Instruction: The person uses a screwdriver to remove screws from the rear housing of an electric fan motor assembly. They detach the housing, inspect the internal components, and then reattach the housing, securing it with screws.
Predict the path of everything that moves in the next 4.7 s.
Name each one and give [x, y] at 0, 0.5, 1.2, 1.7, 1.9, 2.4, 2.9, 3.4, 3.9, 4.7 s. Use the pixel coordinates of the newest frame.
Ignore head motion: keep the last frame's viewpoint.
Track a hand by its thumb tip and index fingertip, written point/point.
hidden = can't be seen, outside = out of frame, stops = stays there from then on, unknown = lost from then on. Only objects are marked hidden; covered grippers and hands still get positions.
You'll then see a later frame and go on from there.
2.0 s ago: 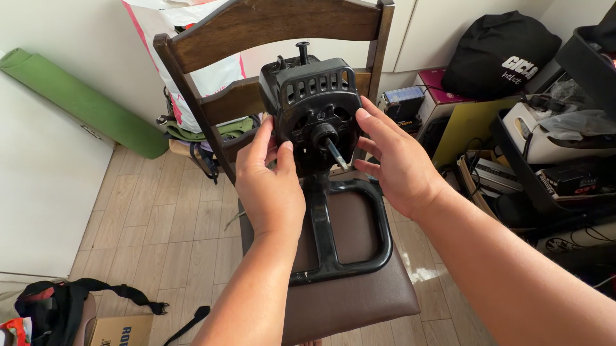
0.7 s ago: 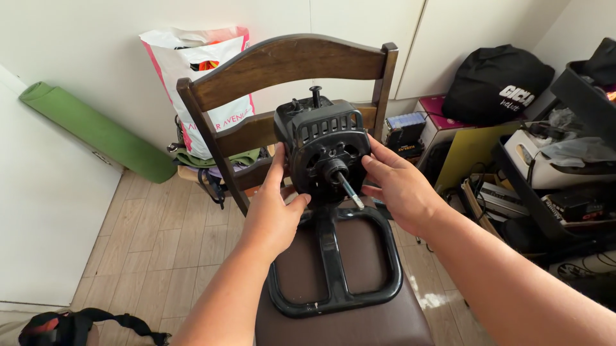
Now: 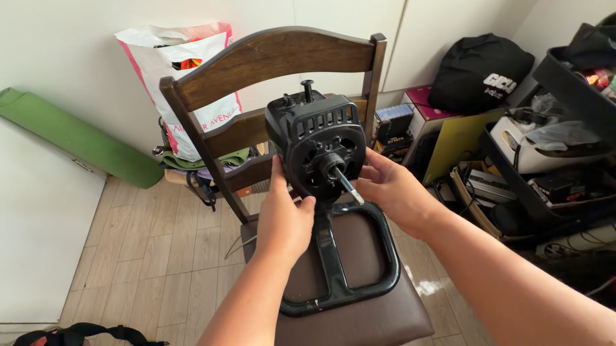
yellow and black screwdriver: hidden hidden outside outside outside outside outside outside [457, 197] [356, 196]
small silver screw: hidden hidden hidden hidden hidden hidden hidden [526, 123] [391, 134] [324, 145]
left hand: [310, 199]/[272, 155] [313, 208]/[271, 166] [495, 323]/[468, 291] outside outside outside outside [523, 119]/[521, 122] [388, 127]/[392, 132] [316, 147]/[323, 153]
right hand: [353, 184]/[344, 149] [350, 180]/[346, 141] outside outside outside outside outside [588, 201]/[562, 188] [452, 193]/[428, 186] [347, 213]/[359, 177]

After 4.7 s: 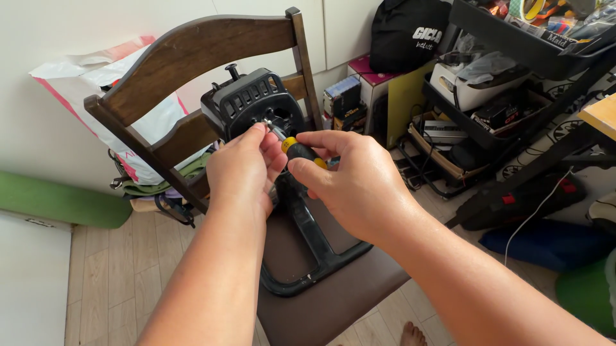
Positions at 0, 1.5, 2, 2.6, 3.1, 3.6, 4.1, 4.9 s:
yellow and black screwdriver: [294, 149] [289, 134] [291, 132] [294, 132] [285, 136] [286, 132] [286, 133] [288, 129]
left hand: [258, 126]/[268, 130] [248, 137]/[212, 107] [252, 142]/[218, 106] [249, 131]/[215, 110] [247, 135]/[223, 111] [248, 136]/[223, 109] [233, 104]/[230, 97] [254, 105]/[236, 102]
right hand: [294, 169]/[301, 138] [300, 130]/[293, 123] [292, 152]/[300, 125] [286, 143]/[295, 128] [286, 120]/[289, 140] [292, 117]/[293, 123] [289, 154]/[304, 120] [288, 139]/[303, 129]

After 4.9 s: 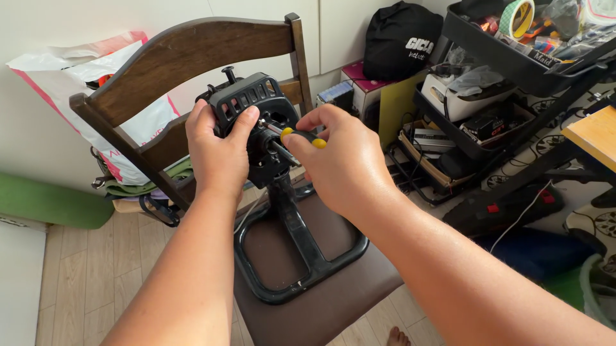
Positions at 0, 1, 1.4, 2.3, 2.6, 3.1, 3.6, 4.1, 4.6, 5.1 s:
left hand: [254, 109]/[234, 105] [254, 111]/[234, 104] [257, 114]/[236, 107] [254, 112]/[236, 107] [253, 113]/[235, 108] [253, 115]/[233, 109] [251, 115]/[233, 111] [252, 116]/[233, 112] [242, 116]/[222, 105] [254, 137]/[219, 99]
right hand: [290, 146]/[304, 136] [294, 145]/[316, 145] [293, 139]/[313, 139] [296, 160]/[303, 110] [291, 139]/[304, 141] [292, 146]/[306, 147] [290, 147]/[303, 141] [297, 137]/[305, 149] [303, 130]/[300, 145] [320, 113]/[304, 133]

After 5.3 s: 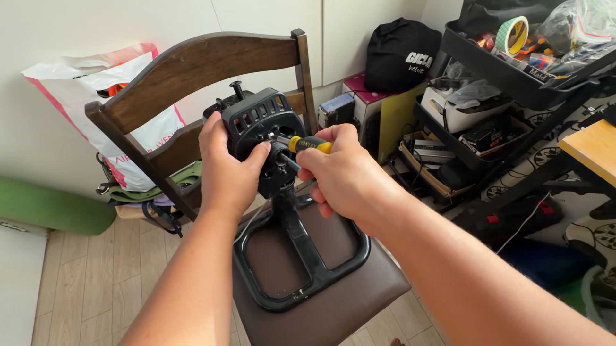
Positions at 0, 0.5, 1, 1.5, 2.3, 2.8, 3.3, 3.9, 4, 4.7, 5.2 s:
black fan motor housing: [262, 134] [263, 136] [264, 134] [264, 132] [265, 127] [266, 127] [271, 130] [266, 119] [266, 119] [274, 139] [273, 135]
yellow and black screwdriver: [300, 144] [304, 145] [303, 150] [313, 145] [295, 128] [305, 132] [316, 131] [318, 133] [323, 137] [340, 127] [341, 133]
small silver screw: [270, 135] [272, 136] [272, 137] [273, 135] hidden hidden [295, 138] [293, 139] [294, 140] [303, 136] [309, 132]
left hand: [265, 147]/[230, 116] [266, 145]/[236, 118] [267, 144]/[237, 117] [267, 143]/[234, 116] [266, 146]/[237, 118] [267, 144]/[236, 114] [251, 141]/[206, 109] [290, 134]/[297, 146] [290, 134]/[297, 146] [262, 160]/[229, 126] [253, 144]/[214, 141]
right hand: [302, 152]/[318, 142] [290, 150]/[328, 132] [286, 163]/[315, 153] [302, 154]/[316, 168] [276, 139]/[291, 143] [290, 140]/[301, 145] [294, 140]/[297, 143] [294, 141]/[296, 128] [298, 147]/[298, 141] [321, 123]/[321, 127] [313, 136]/[313, 135]

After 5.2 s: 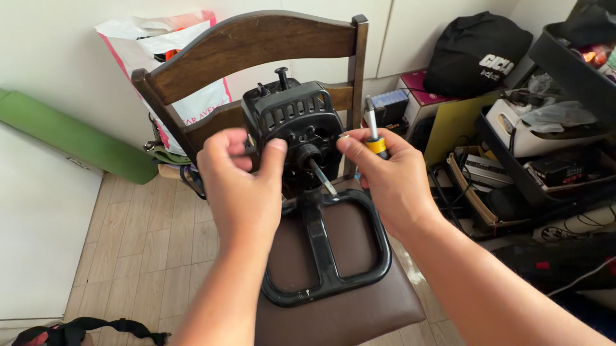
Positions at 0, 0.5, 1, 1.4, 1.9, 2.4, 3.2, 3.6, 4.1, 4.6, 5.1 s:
black fan motor housing: [300, 135] [291, 120] [291, 120] [291, 120] [291, 120] [291, 120] [291, 120] [291, 120] [291, 128] [289, 132] [288, 133]
yellow and black screwdriver: [376, 145] [362, 157] [346, 174] [340, 178] [328, 166] [321, 156] [318, 150] [319, 152] [322, 155] [317, 157] [322, 162]
small silver screw: [342, 136] [324, 137] [306, 138] [308, 145] [305, 137] [301, 134] [301, 135] [300, 131] [297, 135] stops
left hand: [278, 140]/[240, 129] [317, 142]/[322, 154] [297, 137]/[305, 145] [301, 140]/[306, 153] [302, 140]/[306, 147] [299, 138]/[297, 153] [307, 142]/[319, 149] [302, 143]/[305, 136] [274, 153]/[235, 109] [280, 142]/[262, 109] [280, 144]/[263, 111]
right hand: [344, 142]/[346, 141] [330, 167]/[340, 154] [323, 179]/[326, 143] [327, 183]/[326, 151] [322, 175]/[327, 153] [319, 167]/[322, 148] [316, 159]/[320, 149] [327, 149]/[334, 144] [311, 164]/[335, 157] [317, 156]/[339, 160] [330, 157]/[341, 166]

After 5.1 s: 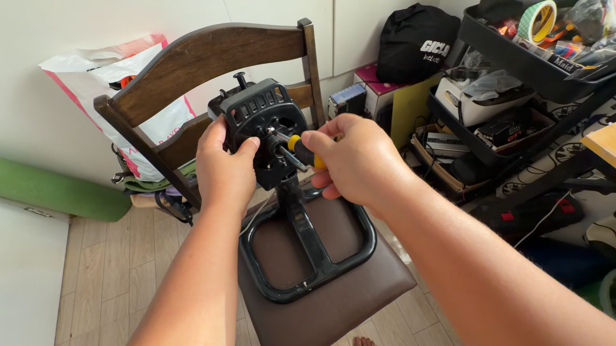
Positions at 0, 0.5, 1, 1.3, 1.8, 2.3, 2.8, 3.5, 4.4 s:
right hand: [304, 139]/[316, 147] [307, 149]/[311, 158] [302, 152]/[307, 157] [315, 137]/[312, 154] [315, 142]/[315, 150] [304, 154]/[304, 163] [304, 155]/[310, 146] [294, 165]/[327, 142] [302, 133]/[316, 150]

